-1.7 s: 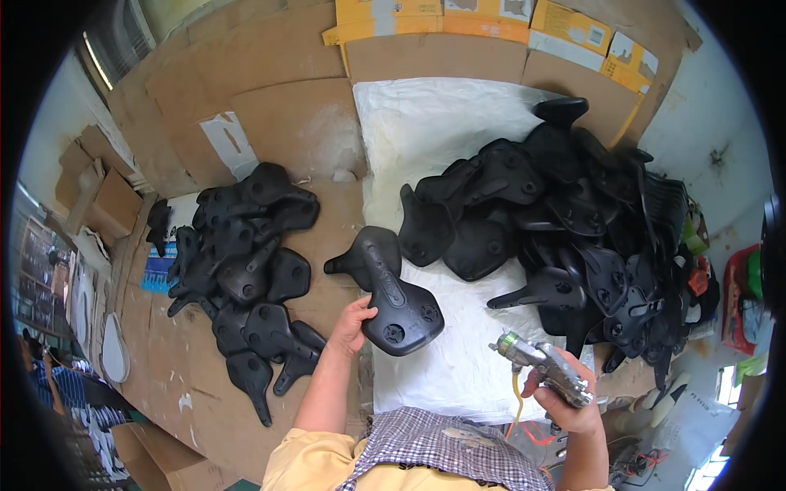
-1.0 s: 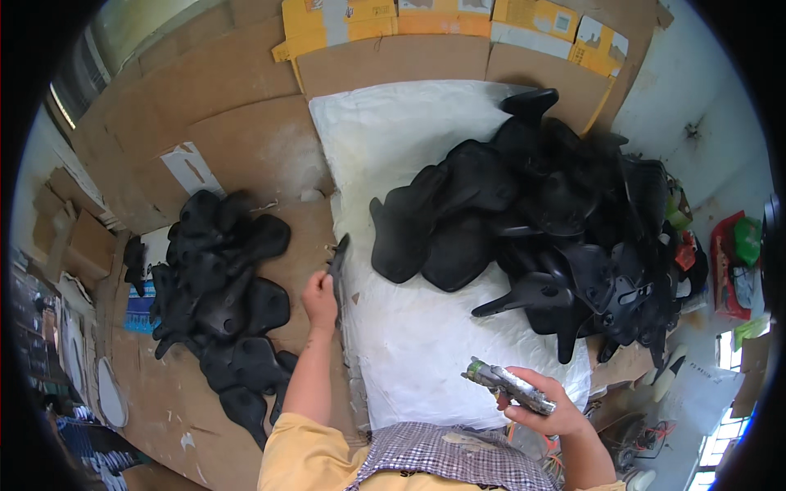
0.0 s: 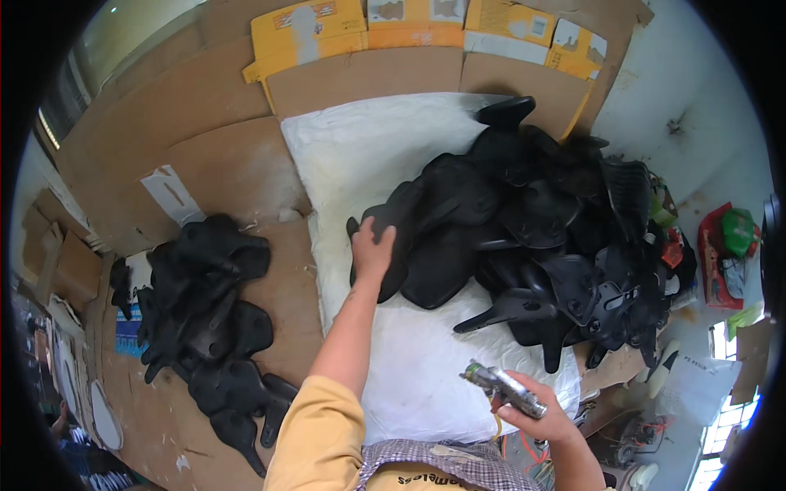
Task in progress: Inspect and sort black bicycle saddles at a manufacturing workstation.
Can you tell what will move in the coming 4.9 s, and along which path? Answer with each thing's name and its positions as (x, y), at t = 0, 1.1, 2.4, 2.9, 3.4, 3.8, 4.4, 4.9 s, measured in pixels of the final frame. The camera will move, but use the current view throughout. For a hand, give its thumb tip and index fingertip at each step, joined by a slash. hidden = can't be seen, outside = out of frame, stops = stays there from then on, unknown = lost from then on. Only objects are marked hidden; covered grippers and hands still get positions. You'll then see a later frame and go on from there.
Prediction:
metal spray gun: (505, 389) (508, 374) (513, 371) (508, 369) (503, 401) (518, 413) (535, 379) (518, 365)
black bicycle saddle: (378, 260) (218, 238) hidden hidden hidden hidden hidden hidden
black bicycle saddle: (438, 270) (438, 270) (438, 270) (392, 291) (401, 323) (406, 322) (354, 324) hidden
left hand: (392, 231)/(369, 216) (221, 301)/(236, 282) (308, 274)/(308, 267) (356, 295)/(353, 298) (350, 329)/(346, 336) (369, 308)/(363, 313) (331, 340)/(330, 340) (375, 250)/(350, 226)
right hand: (498, 415)/(499, 376) (504, 399)/(500, 364) (506, 393)/(506, 359) (500, 390)/(502, 357) (497, 424)/(497, 386) (511, 438)/(512, 399) (527, 406)/(524, 375) (513, 382)/(509, 360)

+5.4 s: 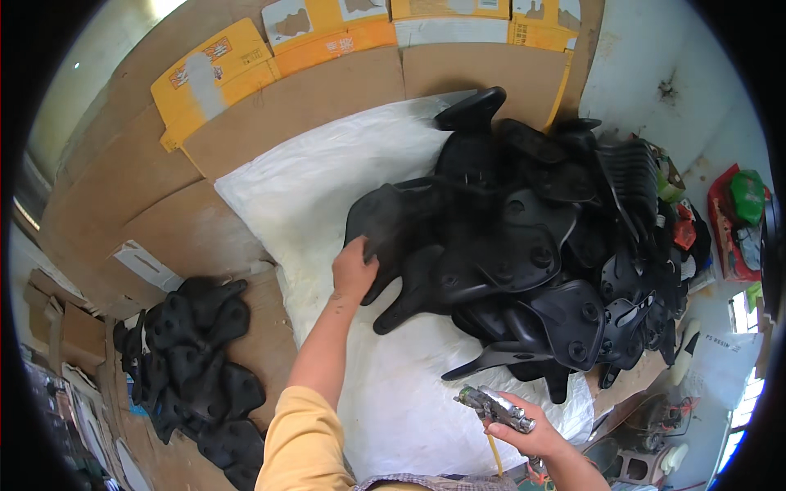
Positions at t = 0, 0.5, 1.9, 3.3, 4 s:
metal spray gun: (496, 410) (487, 451) (485, 459) (505, 446) (501, 428)
black bicycle saddle: (381, 227) (353, 383) hidden hidden hidden
black bicycle saddle: hidden (319, 316) (325, 351) hidden hidden
left hand: (373, 258)/(366, 240) (342, 389)/(346, 385) (319, 375)/(322, 375) (279, 321)/(265, 317) (433, 329)/(410, 322)
right hand: (490, 430)/(489, 400) (482, 478)/(482, 440) (478, 485)/(476, 444) (496, 471)/(499, 434) (491, 453)/(494, 417)

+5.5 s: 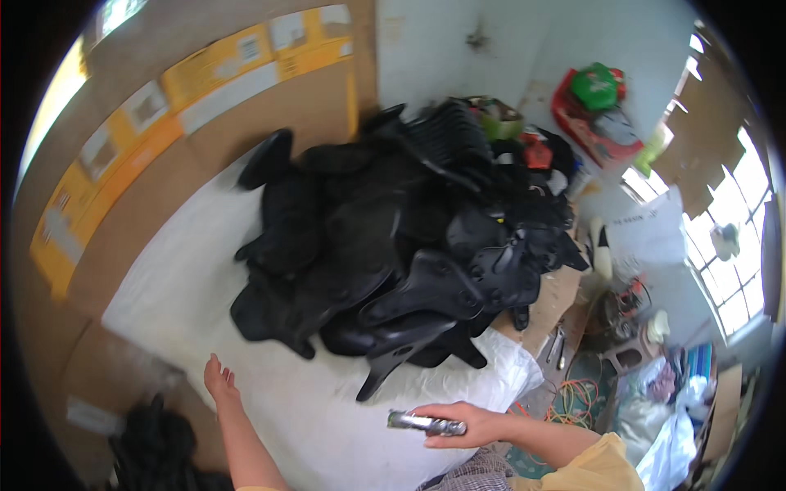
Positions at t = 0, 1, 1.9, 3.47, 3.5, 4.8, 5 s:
metal spray gun: (427, 423) (438, 449) (471, 415) (525, 421) (530, 419) (539, 366) (544, 366)
black bicycle saddle: (268, 313) (233, 427) hidden hidden hidden hidden hidden
black bicycle saddle: hidden (262, 376) (294, 316) hidden hidden hidden hidden
black bicycle saddle: hidden hidden hidden hidden hidden (344, 362) (364, 367)
left hand: (210, 352)/(210, 356) (221, 423)/(214, 419) (276, 345)/(281, 349) (355, 375)/(335, 361) (378, 359)/(357, 343) (293, 385)/(280, 382) (338, 382)/(330, 376)
right hand: (429, 446)/(412, 417) (453, 477)/(425, 446) (478, 440)/(459, 407) (532, 442)/(511, 414) (538, 440)/(517, 413) (556, 383)/(527, 363) (561, 382)/(530, 364)

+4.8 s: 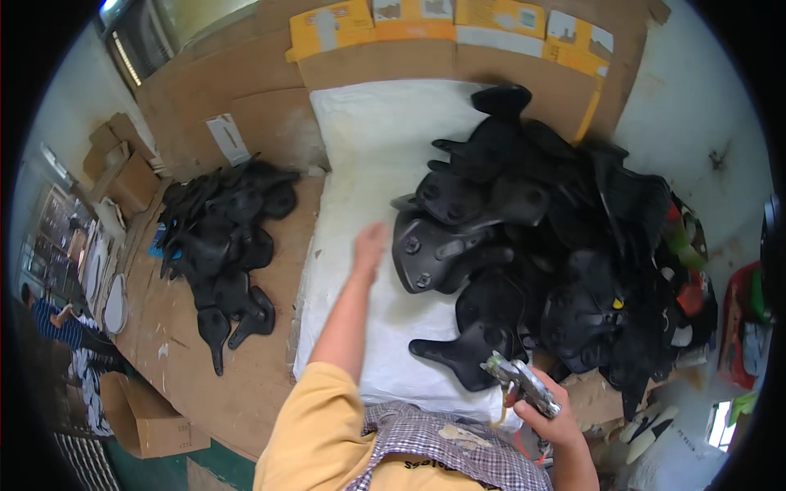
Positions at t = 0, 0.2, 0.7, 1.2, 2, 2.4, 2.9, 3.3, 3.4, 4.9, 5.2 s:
metal spray gun: (523, 383) (525, 386) (526, 362) (549, 395) (540, 433) (534, 432) (539, 457) (533, 458) (527, 447) (552, 383) (531, 388)
black bicycle saddle: (468, 357) (468, 357) (468, 357) (468, 357) (399, 315) (349, 305) hidden hidden hidden hidden hidden
black bicycle saddle: (491, 303) (491, 303) (491, 303) (491, 303) (491, 303) (491, 303) (491, 303) (428, 289) (410, 300) hidden hidden
black bicycle saddle: (430, 255) (436, 273) (352, 303) hidden hidden hidden hidden hidden hidden hidden hidden
black bicycle saddle: (448, 196) (448, 196) (448, 196) (448, 196) (448, 196) (448, 196) (448, 196) (448, 196) (448, 196) (423, 207) (362, 303)
left hand: (388, 229)/(382, 224) (412, 258)/(413, 252) (335, 328)/(327, 323) (378, 329)/(377, 321) (371, 299)/(361, 294) (317, 303)/(311, 299) (456, 335)/(463, 315) (392, 289)/(395, 289) (371, 297)/(375, 297) (403, 246)/(393, 240) (337, 323)/(336, 321)
right hand: (515, 410)/(519, 371) (518, 414)/(520, 374) (517, 393)/(515, 349) (538, 419)/(540, 383) (531, 451)/(536, 419) (520, 458)/(531, 418) (519, 474)/(544, 442) (517, 479)/(530, 445) (513, 467)/(528, 434) (545, 407)/(549, 372) (529, 414)/(524, 380)

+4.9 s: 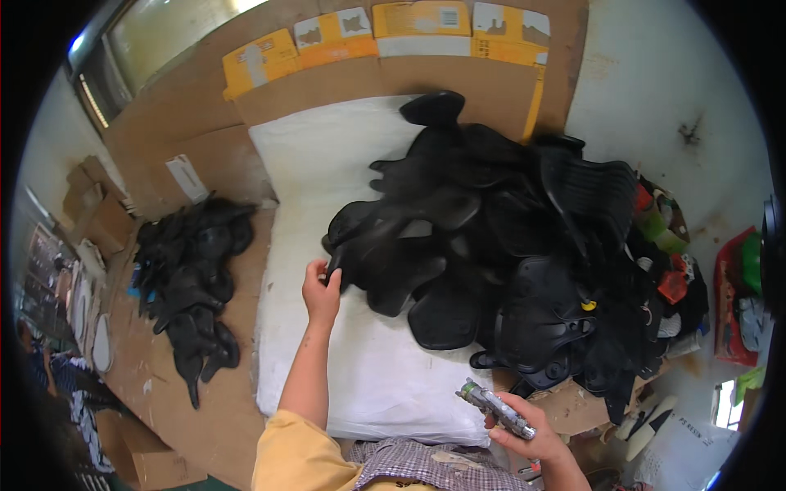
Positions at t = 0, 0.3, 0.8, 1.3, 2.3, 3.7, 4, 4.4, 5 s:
metal spray gun: (497, 409) (470, 416) (448, 415) (444, 383) (355, 329) (374, 366) (385, 376) (396, 392) (406, 345)
black bicycle saddle: (351, 233) (305, 334) (291, 336) hidden hidden hidden hidden hidden hidden
black bicycle saddle: hidden (340, 229) (340, 229) (340, 229) (295, 283) hidden hidden hidden hidden
black bicycle saddle: hidden hidden hidden hidden (291, 225) (291, 225) (307, 282) (292, 296) (208, 226)
left hand: (339, 273)/(329, 269) (288, 354)/(288, 351) (282, 355)/(281, 358) (312, 265)/(306, 266) (282, 289)/(288, 289) (286, 291)/(291, 297) (315, 293)/(305, 284) (295, 311)/(298, 310) (273, 259)/(263, 250)
right hand: (490, 435)/(493, 397) (469, 443)/(463, 407) (442, 440)/(440, 404) (433, 407)/(443, 371) (345, 360)/(351, 313) (362, 392)/(371, 355) (373, 402)/(385, 362) (380, 413)/(396, 379) (391, 369)/(404, 333)

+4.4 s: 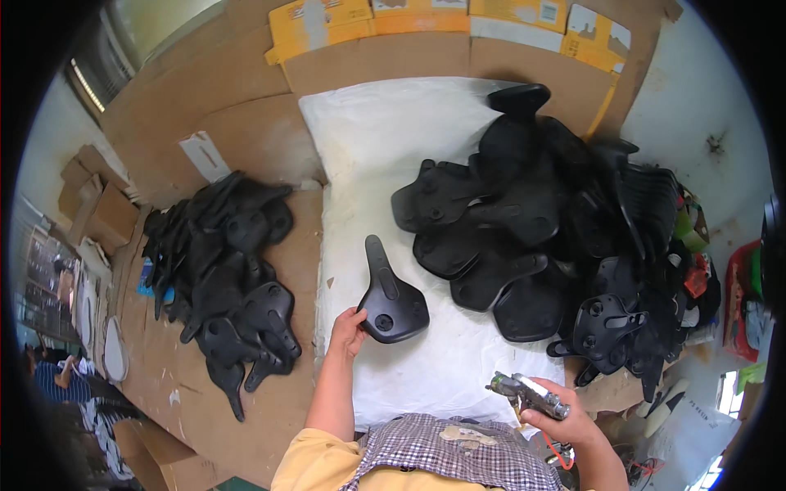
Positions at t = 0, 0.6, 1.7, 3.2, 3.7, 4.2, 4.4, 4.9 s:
metal spray gun: (531, 395) (541, 351) (505, 348) (582, 395) (535, 405) (541, 406) (568, 396) (562, 386)
black bicycle saddle: (391, 303) (253, 217) hidden hidden hidden hidden hidden hidden
black bicycle saddle: hidden hidden (356, 292) (408, 295) (282, 321) (331, 317) (336, 315) (314, 318)
left hand: (364, 309)/(366, 308) (340, 254)/(323, 242) (339, 307)/(345, 303) (386, 300)/(386, 290) (261, 345)/(256, 332) (309, 333)/(304, 326) (315, 332)/(311, 325) (329, 338)/(322, 333)
right hand: (521, 418)/(524, 383) (532, 376)/(533, 339) (514, 369)/(505, 360) (573, 421)/(577, 384) (529, 431)/(526, 395) (532, 438)/(526, 401) (558, 422)/(559, 382) (556, 411)/(554, 370)

